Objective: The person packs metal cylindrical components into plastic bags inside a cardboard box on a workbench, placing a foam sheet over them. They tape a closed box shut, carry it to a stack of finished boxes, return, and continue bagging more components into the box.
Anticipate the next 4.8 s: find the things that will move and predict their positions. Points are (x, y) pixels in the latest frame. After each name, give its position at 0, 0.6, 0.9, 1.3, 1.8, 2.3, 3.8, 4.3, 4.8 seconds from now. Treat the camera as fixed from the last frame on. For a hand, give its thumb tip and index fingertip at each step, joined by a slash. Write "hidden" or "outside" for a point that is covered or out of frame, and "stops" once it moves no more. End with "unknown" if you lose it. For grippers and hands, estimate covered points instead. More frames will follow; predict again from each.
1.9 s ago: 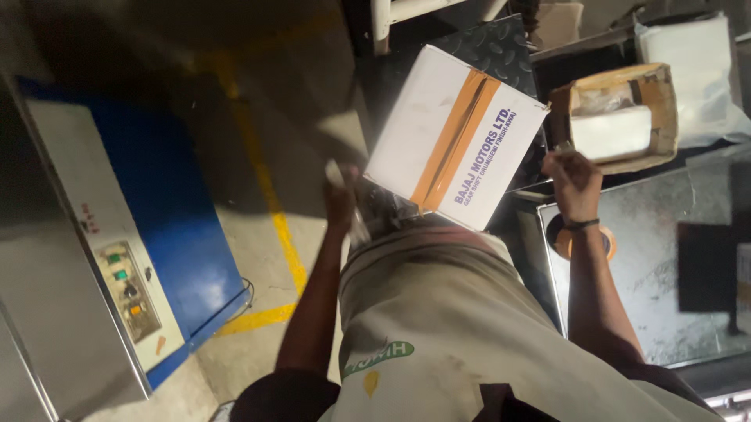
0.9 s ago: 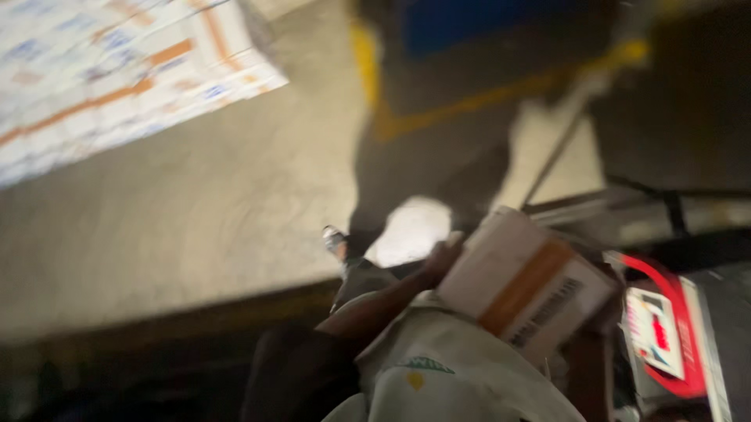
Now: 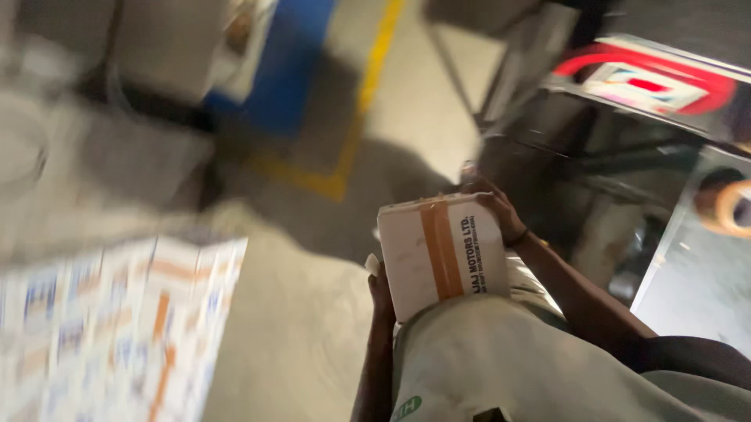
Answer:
white taped carton: (444, 256) (691, 40) outside outside outside outside outside outside outside
folded bundle of plastic bags: (373, 266) (565, 5) outside outside (433, 44) (379, 138) (397, 131) (441, 87) outside
left hand: (388, 259)/(399, 262) (590, 11)/(586, 23) outside (373, 167)/(369, 173) (458, 40)/(462, 41) (407, 126)/(408, 131) (424, 121)/(424, 124) (473, 74)/(460, 83) outside
right hand: (479, 193)/(467, 190) outside outside (526, 278)/(519, 282) (602, 191)/(608, 188) (663, 116)/(733, 70) (609, 182)/(652, 171) (686, 147)/(727, 137) outside

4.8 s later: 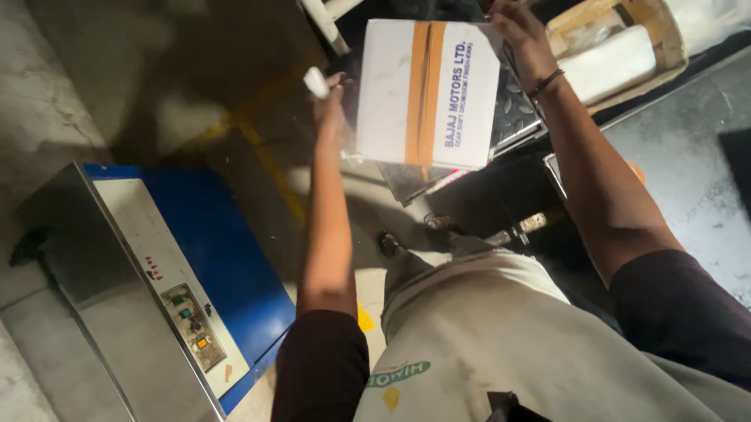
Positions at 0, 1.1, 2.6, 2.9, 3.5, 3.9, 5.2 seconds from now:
white taped carton: (427, 94) (446, 259) outside outside hidden hidden hidden
folded bundle of plastic bags: (324, 100) hidden hidden hidden (428, 413) (396, 358) (505, 177)
left hand: (342, 70)/(346, 58) (409, 269)/(412, 263) outside outside outside/(436, 411) (407, 367)/(406, 361) (540, 164)/(538, 165)
right hand: (492, 13)/(482, 7) (429, 193)/(417, 189) outside outside outside outside outside

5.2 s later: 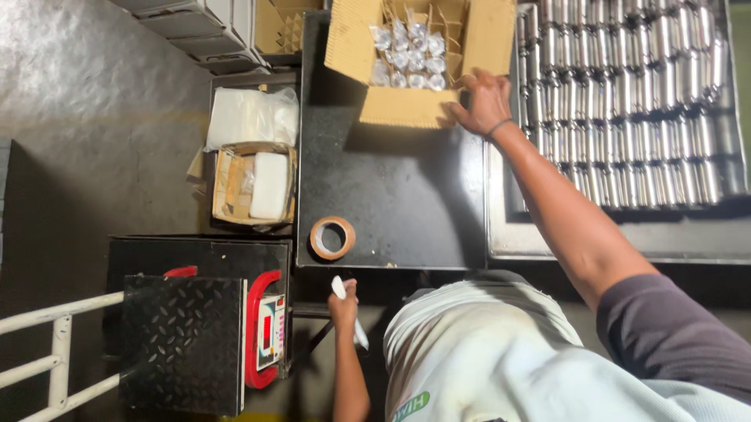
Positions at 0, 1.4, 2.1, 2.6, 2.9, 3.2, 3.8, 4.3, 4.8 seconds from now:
folded bundle of plastic bags: (349, 312) (403, 257) (400, 245) (391, 245) (395, 242) (398, 238) (411, 257) (412, 259) (401, 225)
open cardboard box with dividers: (413, 49) (468, 213) (465, 213) (463, 212) (461, 212) (464, 212) stops
left hand: (355, 280)/(358, 278) (433, 256)/(429, 232) (420, 259)/(421, 249) (417, 257)/(421, 241) (415, 257)/(418, 244) (418, 256)/(419, 242) (431, 254)/(430, 235) (434, 253)/(433, 234) (424, 218)/(428, 188)
right hand: (446, 111)/(457, 89) (506, 280)/(524, 261) (499, 282)/(513, 262) (491, 282)/(503, 260) (493, 281)/(507, 260) (499, 279)/(509, 258) (510, 249)/(520, 242) (511, 236)/(511, 238) (487, 207)/(478, 193)

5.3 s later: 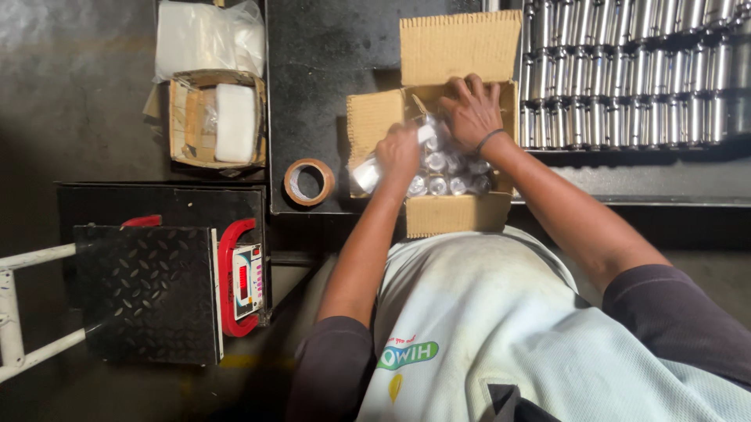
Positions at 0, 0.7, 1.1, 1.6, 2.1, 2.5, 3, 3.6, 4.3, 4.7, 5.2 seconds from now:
folded bundle of plastic bags: (390, 157) (389, 157) (372, 130) (376, 111) (376, 124) (392, 208) (429, 196) (432, 173) (474, 191) (388, 227) (414, 204)
metal cylinder: hidden hidden hidden hidden hidden hidden (556, 128) (547, 133) (473, 166) (417, 160) hidden
clear plastic bag: hidden hidden hidden hidden hidden hidden hidden (466, 175) (448, 163) (409, 158) hidden
left hand: (407, 139)/(407, 132) (406, 144)/(411, 128) (411, 119)/(405, 108) (397, 101)/(408, 100) (408, 126)/(404, 93) (389, 181)/(396, 172) (425, 169)/(430, 157) (456, 168)/(449, 168) (478, 178)/(481, 171) (380, 192)/(382, 197) (411, 183)/(415, 170)
right hand: (436, 120)/(440, 104) (419, 96)/(435, 98) (468, 117)/(473, 121) (466, 138)/(465, 132) (434, 144)/(443, 110) (418, 148)/(421, 113) (450, 171)/(456, 165) (515, 163)/(532, 144) (494, 177)/(486, 163) (412, 177)/(411, 164) (439, 180)/(437, 174)

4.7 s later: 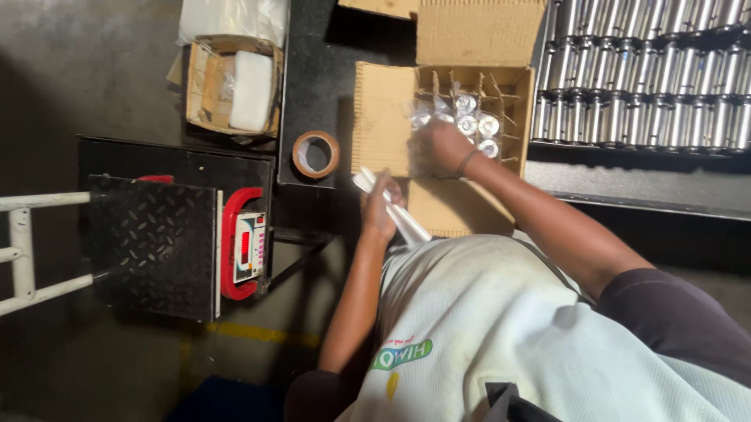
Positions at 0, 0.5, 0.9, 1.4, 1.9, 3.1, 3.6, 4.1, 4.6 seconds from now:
folded bundle of plastic bags: (392, 209) (420, 188) (463, 173) (458, 162) (447, 176) (480, 168) (495, 178) (476, 180) (470, 187)
metal cylinder: hidden hidden (589, 124) (570, 129) (506, 188) hidden hidden hidden hidden
clear plastic bag: hidden hidden (477, 191) (492, 158) (496, 174) hidden hidden hidden hidden
clear plastic bag: hidden hidden hidden hidden hidden hidden (516, 201) (509, 183) (502, 192)
left hand: (388, 173)/(389, 178) (419, 166)/(425, 154) (490, 162)/(487, 163) (480, 154)/(474, 146) (467, 145)/(468, 150) (495, 151)/(497, 142) (524, 169)/(507, 161) (505, 169)/(505, 170) (502, 177)/(501, 172)
right hand: (420, 160)/(421, 147) (447, 164)/(446, 158) (506, 169)/(502, 138) (574, 138)/(572, 154) (514, 165)/(499, 159) (509, 167)/(518, 164) (533, 180)/(533, 152) (522, 175)/(520, 144) (514, 181)/(508, 148)

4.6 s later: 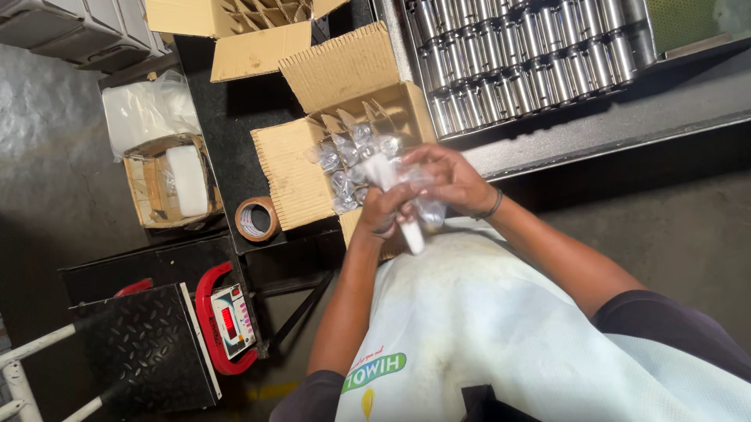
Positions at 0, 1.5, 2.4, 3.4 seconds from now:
folded bundle of plastic bags: (395, 202) (377, 214) (410, 167) (373, 210)
clear plastic bag: (425, 197) (420, 148) hidden hidden
clear plastic bag: hidden hidden (438, 164) (401, 177)
left hand: (419, 183)/(419, 177) (378, 191)/(382, 181) (420, 165)/(418, 165) (370, 175)/(375, 175)
right hand: (428, 184)/(413, 155) (426, 162)/(423, 143) (450, 160)/(449, 124) (422, 173)/(411, 165)

